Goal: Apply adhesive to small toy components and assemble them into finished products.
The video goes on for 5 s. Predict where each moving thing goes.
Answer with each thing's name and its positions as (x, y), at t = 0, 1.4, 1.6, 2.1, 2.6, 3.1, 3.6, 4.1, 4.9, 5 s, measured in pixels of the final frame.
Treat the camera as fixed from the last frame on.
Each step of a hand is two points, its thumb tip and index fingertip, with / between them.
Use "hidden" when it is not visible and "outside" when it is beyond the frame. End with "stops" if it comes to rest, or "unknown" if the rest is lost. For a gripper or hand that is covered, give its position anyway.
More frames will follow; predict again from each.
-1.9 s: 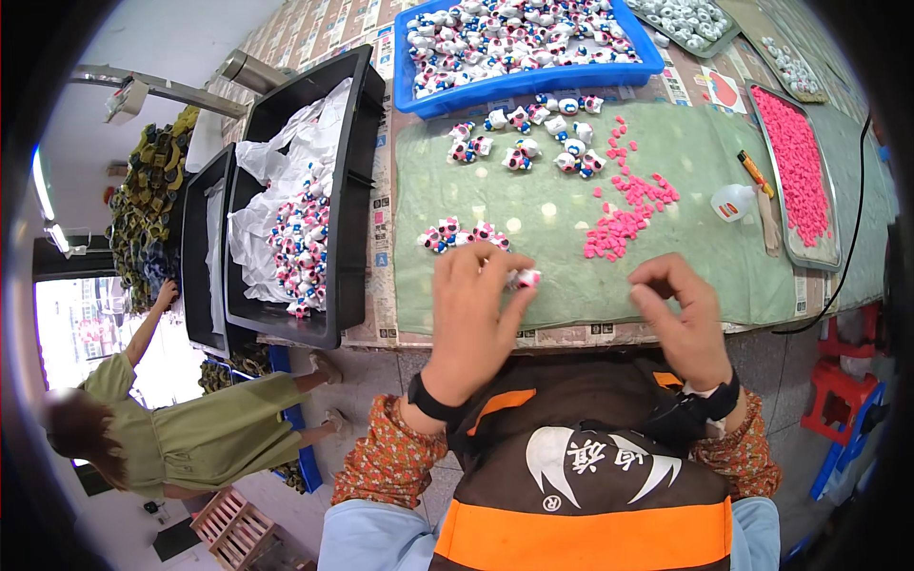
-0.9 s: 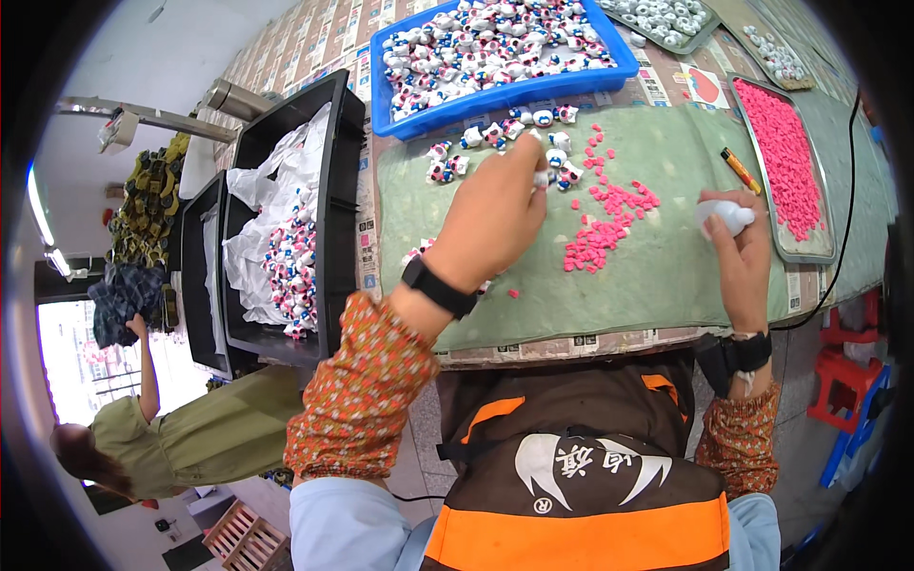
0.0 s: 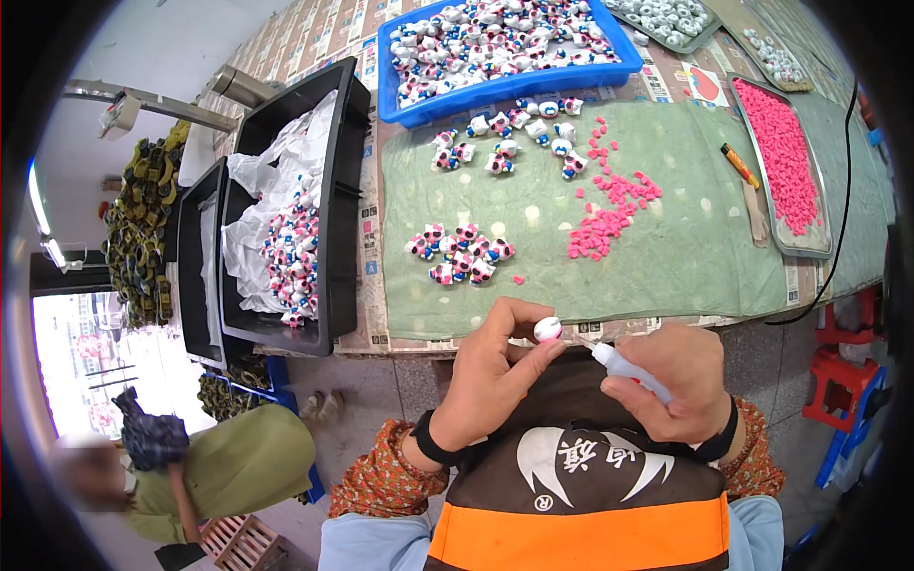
small clear glue bottle: (636, 375) (723, 196) stops
white cat figurine with pink sunglasses: (547, 330) (562, 310) (569, 309) (563, 307) (553, 278) (507, 274) (508, 323) (502, 381) (505, 387) (504, 389)
left hand: (554, 346)/(546, 315) (564, 329)/(565, 298) (567, 328)/(573, 294) (563, 328)/(568, 289) (558, 304)/(556, 270) (512, 287)/(510, 255) (510, 328)/(509, 292) (504, 377)/(505, 342) (509, 386)/(512, 366) (508, 388)/(511, 369)
right hand: (608, 387)/(622, 351) (700, 211)/(708, 197) (650, 208)/(657, 206) (648, 221)/(655, 217) (617, 289)/(625, 282) (627, 292)/(631, 285) (625, 384)/(617, 366) (595, 396)/(582, 382) (599, 367)/(604, 355) (604, 370)/(610, 362)

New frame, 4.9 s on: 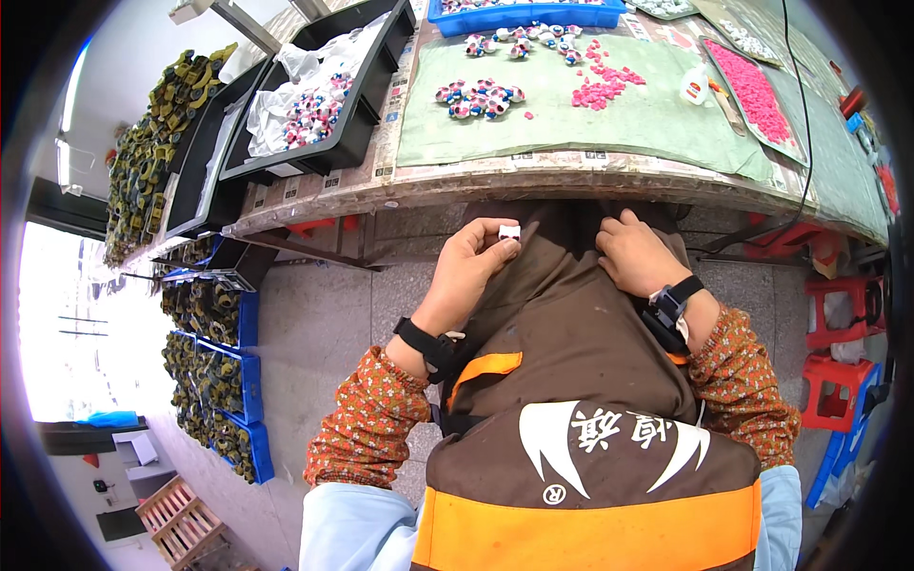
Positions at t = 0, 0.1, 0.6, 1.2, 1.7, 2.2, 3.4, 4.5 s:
white cat figurine with pink sunglasses: (508, 234) (507, 239) (501, 232) (504, 218) (482, 211) (451, 217) (516, 181) (514, 193)
left hand: (512, 242)/(514, 228) (510, 248)/(514, 234) (500, 241)/(505, 227) (502, 225)/(510, 208) (481, 219)/(489, 204) (452, 221)/(454, 205) (519, 192)/(518, 169) (523, 204)/(508, 179)
right hand: (603, 263)/(607, 251) (608, 266)/(614, 257) (590, 300)/(592, 290) (607, 314)/(597, 307) (603, 314)/(592, 311) (598, 303)/(587, 306) (603, 119)/(604, 111) (531, 166)/(531, 168)

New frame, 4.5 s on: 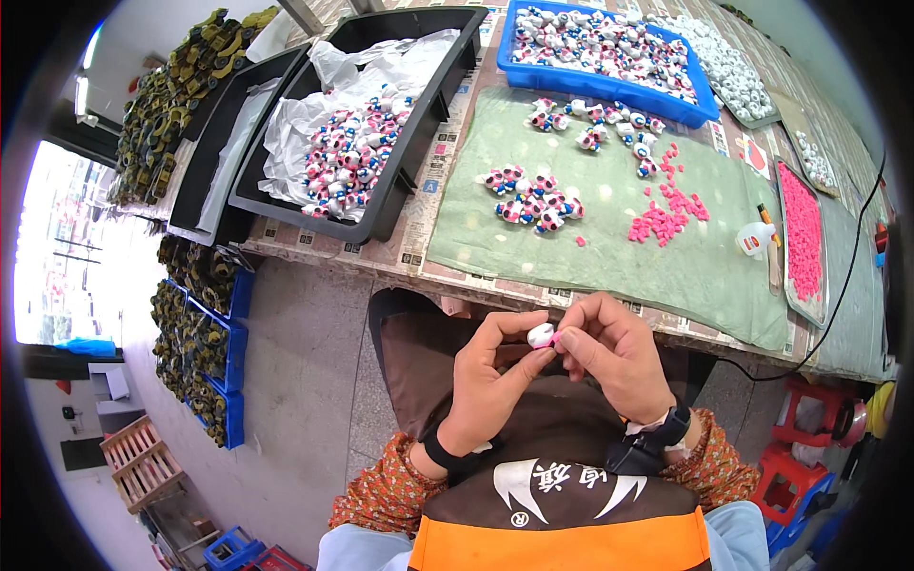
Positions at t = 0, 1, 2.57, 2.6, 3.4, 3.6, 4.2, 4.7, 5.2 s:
white cat figurine with pink sunglasses: (541, 337) (544, 363) hidden hidden hidden hidden hidden hidden hidden
bunch of white, pink and blue cat figurines: (531, 198) (531, 198) (531, 198) (531, 198) (556, 202) (563, 202) (555, 179) (514, 124) (368, 135)
white cat figurine with pink sunglasses: hidden hidden hidden hidden hidden hidden hidden (528, 215) (514, 198)
tiny pink plastic bow: (556, 343) (555, 361) hidden hidden hidden hidden hidden hidden hidden
left hand: (546, 353)/(539, 318) (542, 375)/(539, 346) (535, 229)/(526, 179) (548, 229)/(536, 168) (556, 218)/(561, 192) (552, 213)/(558, 186) (542, 192)/(547, 165) (504, 137)/(504, 113) (352, 149)/(355, 124)
right hand: (567, 334)/(566, 329) (557, 358)/(560, 353) (641, 281)/(634, 278) (646, 283)/(640, 280) (627, 269)/(626, 255) (588, 226)/(586, 203) (557, 198)/(561, 178) (514, 147)/(520, 130) (374, 148)/(373, 134)

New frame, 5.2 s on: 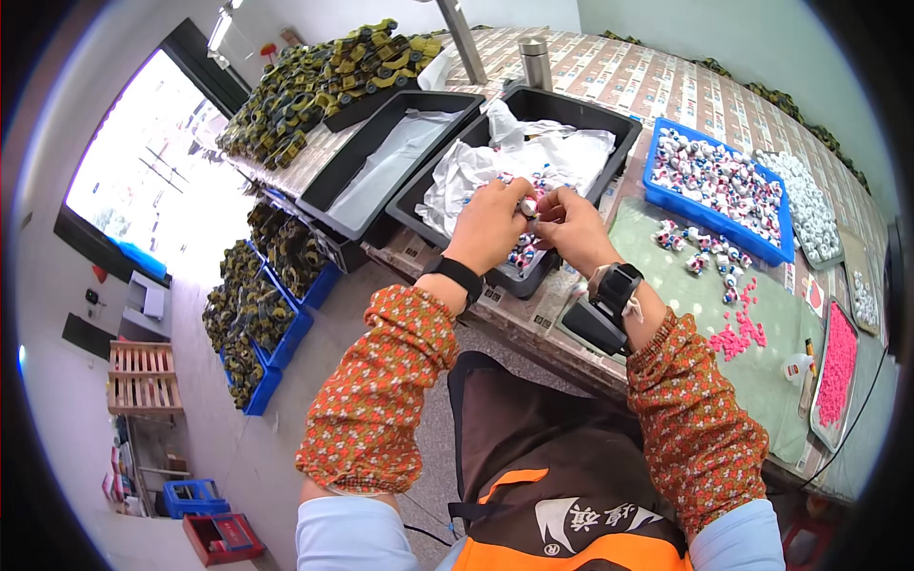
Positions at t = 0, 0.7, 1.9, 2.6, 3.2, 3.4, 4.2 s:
bunch of white, pink and blue cat figurines: (530, 207) (506, 216) stops
white cat figurine with pink sunglasses: (628, 296) (617, 276) hidden hidden hidden hidden hidden
left hand: (519, 215)/(526, 196) (419, 340)/(431, 329) (473, 410)/(475, 404) (479, 489)/(482, 480) (449, 530)/(454, 530) (470, 430)/(467, 432) (471, 417)/(461, 421)
right hand: (536, 221)/(536, 209) (622, 279)/(613, 265) (607, 372)/(610, 343) (551, 405)/(544, 395) (621, 344)/(622, 345) (627, 307)/(627, 307) (585, 310)/(589, 308)

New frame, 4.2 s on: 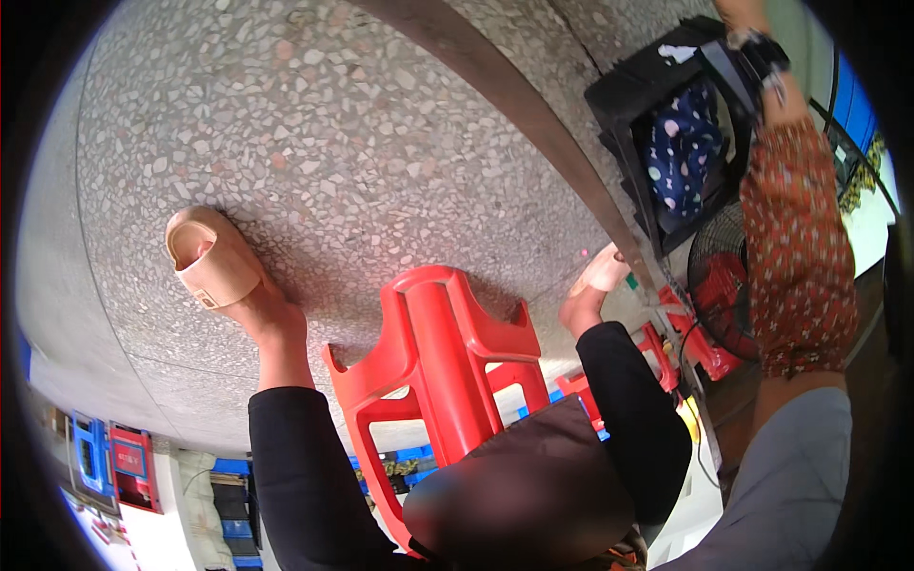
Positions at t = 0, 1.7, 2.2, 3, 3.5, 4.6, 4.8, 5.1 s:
left hand: (221, 254)/(202, 245) outside outside (485, 460)/(486, 431) (504, 422)/(509, 397) outside unknown
right hand: outside (551, 263)/(550, 268) (493, 568)/(497, 568) (785, 520)/(786, 520) (743, 515)/(754, 518) (749, 524)/(754, 527) (760, 499)/(763, 499) (780, 472)/(797, 464)

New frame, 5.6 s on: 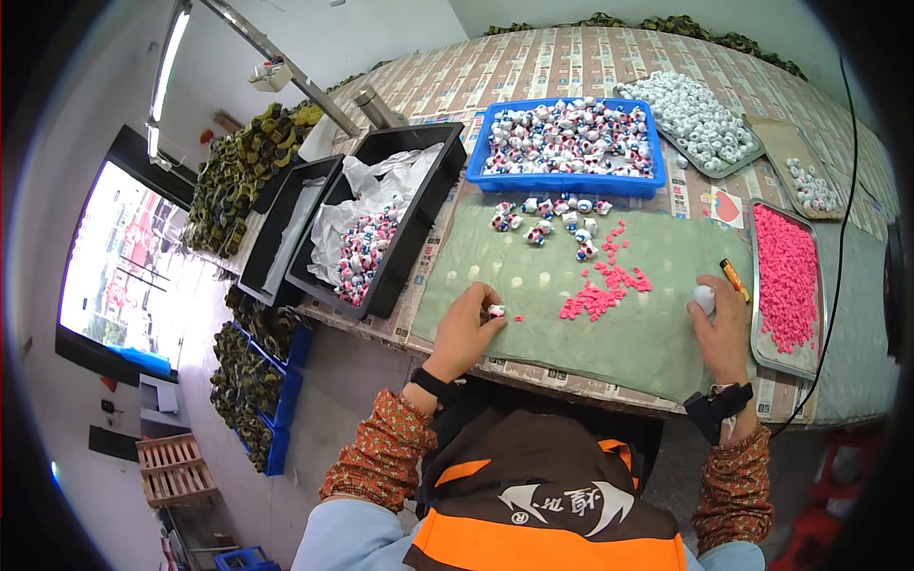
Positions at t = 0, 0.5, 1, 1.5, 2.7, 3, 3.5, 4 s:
small clear glue bottle: (704, 298) (682, 325) (595, 354) (561, 369) (686, 308) (691, 309) (681, 303) (681, 303)
white cat figurine with pink sunglasses: (496, 310) (505, 310) (524, 331) (517, 351) (529, 366) (507, 364) (489, 347) (513, 349)
tiny pink plastic bow: (518, 318) (518, 318) (518, 318) (518, 318) (518, 318) (518, 318) (524, 328) (530, 339)
left hand: (499, 320)/(492, 302) (509, 320)/(514, 302) (526, 346)/(530, 320) (520, 366)/(522, 340) (526, 380)/(534, 355) (507, 379)/(515, 355) (490, 362)/(495, 334) (514, 366)/(513, 338)
right hand: (697, 309)/(706, 284) (677, 340)/(682, 314) (585, 371)/(610, 338) (552, 385)/(562, 359) (687, 312)/(703, 284) (706, 315)/(726, 289) (533, 342)/(526, 328) (539, 343)/(542, 336)

